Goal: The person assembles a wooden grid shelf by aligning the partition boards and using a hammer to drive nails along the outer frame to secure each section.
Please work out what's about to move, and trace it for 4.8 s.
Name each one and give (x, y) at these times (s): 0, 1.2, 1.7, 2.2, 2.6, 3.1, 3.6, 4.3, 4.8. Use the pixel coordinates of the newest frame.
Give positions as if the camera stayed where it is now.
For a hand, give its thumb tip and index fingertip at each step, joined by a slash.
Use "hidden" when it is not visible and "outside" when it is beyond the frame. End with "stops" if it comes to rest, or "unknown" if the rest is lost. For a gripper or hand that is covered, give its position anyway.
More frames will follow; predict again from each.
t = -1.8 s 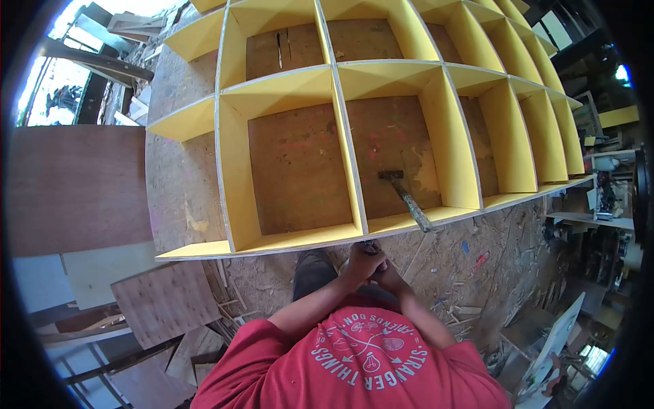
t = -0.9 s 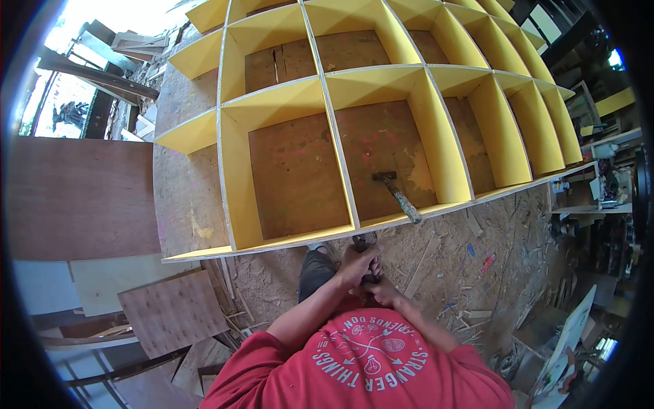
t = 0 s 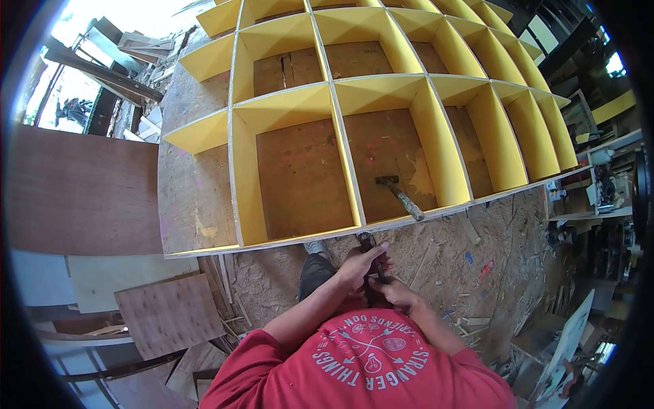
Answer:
hammer with worn greenish handle: (403, 196) (403, 196) (403, 196) (403, 196) (403, 196) (403, 196) (403, 196) (402, 184) (412, 209)
black metal pincers: (373, 258) (373, 259) (373, 260) (374, 254) (375, 249) (412, 268) (416, 169) (420, 189) (420, 189)
left hand: (383, 244)/(385, 252) (388, 244)/(383, 254) (387, 243)/(382, 253) (387, 241)/(380, 250) (386, 237)/(380, 245) (372, 282)/(368, 268) (347, 232)/(362, 211) (350, 234)/(365, 197) (341, 219)/(359, 190)
right hand: (371, 279)/(362, 286) (373, 278)/(370, 278) (374, 277)/(372, 283) (370, 270)/(370, 278) (370, 262)/(371, 264) (409, 287)/(401, 282) (417, 183)/(429, 178) (401, 195)/(412, 192) (415, 222)/(418, 234)

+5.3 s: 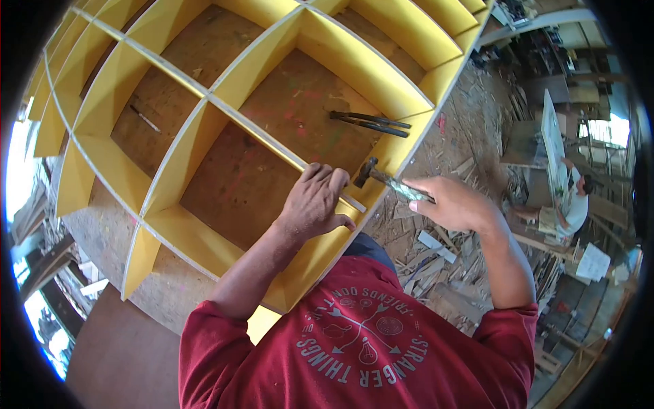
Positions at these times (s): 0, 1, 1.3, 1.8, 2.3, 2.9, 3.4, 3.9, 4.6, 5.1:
hammer with worn greenish handle: (396, 185) (411, 193) (414, 192) (405, 190) (394, 186) (391, 191) (402, 232) (414, 271) (390, 281) (368, 270)
left hand: (353, 227)/(342, 186) (361, 232)/(347, 185) (362, 231)/(344, 186) (368, 238)/(355, 192) (357, 230)/(352, 193) (360, 230)/(351, 190) (361, 237)/(360, 197) (354, 234)/(359, 192) (348, 232)/(365, 170) (349, 233)/(368, 171)
right hand: (413, 207)/(406, 185) (425, 220)/(416, 199) (429, 221)/(423, 213) (420, 221)/(417, 206) (408, 221)/(414, 220) (389, 229)/(393, 222) (401, 263)/(407, 250) (401, 299)/(396, 286) (374, 283)/(365, 279) (355, 285)/(345, 286)

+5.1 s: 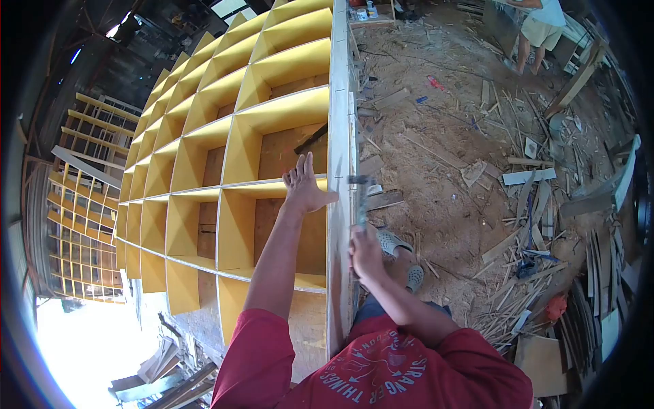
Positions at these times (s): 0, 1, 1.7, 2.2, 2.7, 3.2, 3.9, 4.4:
hammer with worn greenish handle: (361, 212) (355, 214) (353, 210) (386, 202) (369, 194) (464, 212) (417, 203) (419, 193)
left hand: (334, 198)/(307, 152) (334, 199)/(309, 152) (333, 200)/(307, 152) (334, 200)/(306, 152) (332, 197)/(310, 162) (299, 186)/(300, 187) (298, 185)/(300, 186) (296, 184)/(306, 182)
right hand: (356, 229)/(352, 237) (346, 231)/(341, 239) (340, 231)/(342, 242) (368, 222)/(367, 227) (368, 220)/(371, 224) (463, 222)/(473, 225) (413, 208)/(425, 209) (418, 204)/(423, 214)

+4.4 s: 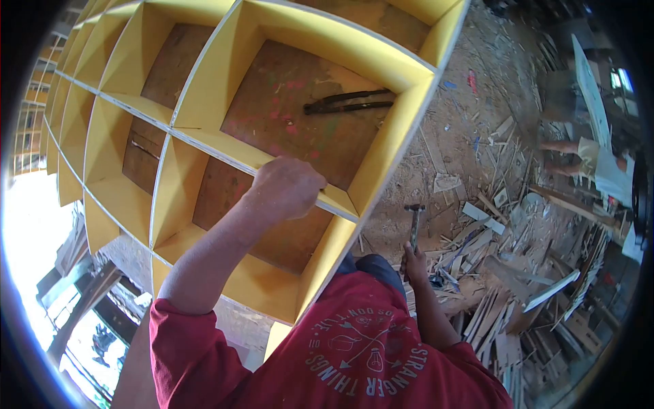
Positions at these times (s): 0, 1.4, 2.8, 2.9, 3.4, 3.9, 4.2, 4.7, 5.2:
hammer with worn greenish handle: (414, 231) (373, 252) (412, 253) (393, 264) (358, 236) (357, 242) (394, 226) (432, 197) (446, 150)
left hand: (301, 193)/(314, 191) (321, 206)/(318, 186) (316, 204)/(319, 187) (315, 207)/(319, 190) (315, 203)/(315, 189) (314, 207)/(317, 194) (303, 198)/(312, 191) (308, 204)/(319, 191) (429, 70)/(436, 32)
right hand: (407, 243)/(404, 252) (373, 262)/(363, 260) (386, 258)/(378, 257) (375, 258)/(365, 258) (359, 260)/(350, 255) (339, 262)/(334, 265) (383, 246)/(375, 246) (423, 209)/(421, 217) (443, 168)/(442, 177)

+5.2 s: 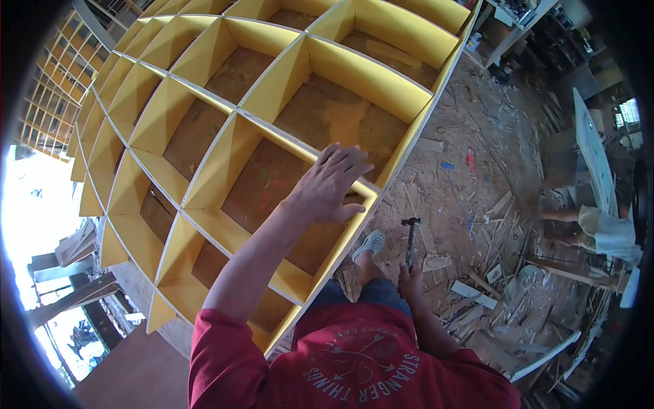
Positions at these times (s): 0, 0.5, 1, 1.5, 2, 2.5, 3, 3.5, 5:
hammer with worn greenish handle: (410, 245) (458, 224) (425, 206) (433, 185) (403, 155) (379, 167) (403, 210) (436, 209) (410, 264)
left hand: (361, 199)/(370, 165) (348, 190)/(354, 184) (351, 183)/(355, 182) (328, 202)/(330, 192) (333, 184)/(333, 170) (322, 166)/(321, 168) (324, 166)/(322, 170) (324, 168)/(326, 168) (330, 175)/(335, 163)
right hand: (404, 262)/(403, 269) (450, 240)/(453, 241) (435, 229)/(431, 230) (429, 217)/(428, 223) (415, 168)/(408, 149) (400, 179)/(389, 163) (419, 233)/(416, 205) (431, 243)/(432, 233) (395, 276)/(381, 274)

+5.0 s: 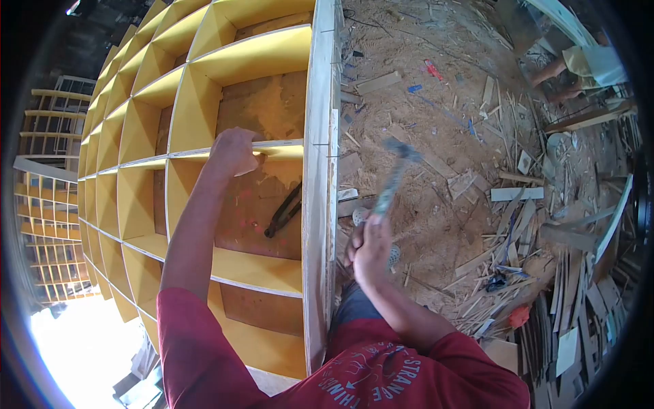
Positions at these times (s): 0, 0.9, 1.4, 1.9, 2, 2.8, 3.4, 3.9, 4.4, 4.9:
hammer with worn greenish handle: (387, 191) (347, 189) (392, 199) (350, 189) (341, 182) (367, 128) (383, 95) (246, 197) (243, 160) (249, 168)
left hand: (260, 156)/(260, 144) (261, 159)/(259, 144) (259, 160)/(261, 146) (258, 158)/(259, 146) (255, 157)/(258, 146) (252, 154)/(255, 154) stops
right hand: (376, 214)/(362, 221) (338, 222)/(332, 232) (365, 211)/(351, 211) (335, 219)/(334, 220) (338, 218)/(338, 220) (367, 177)/(371, 182) (386, 116)/(388, 117) (258, 186)/(256, 185) (249, 149)/(249, 153) (262, 131)/(259, 150)

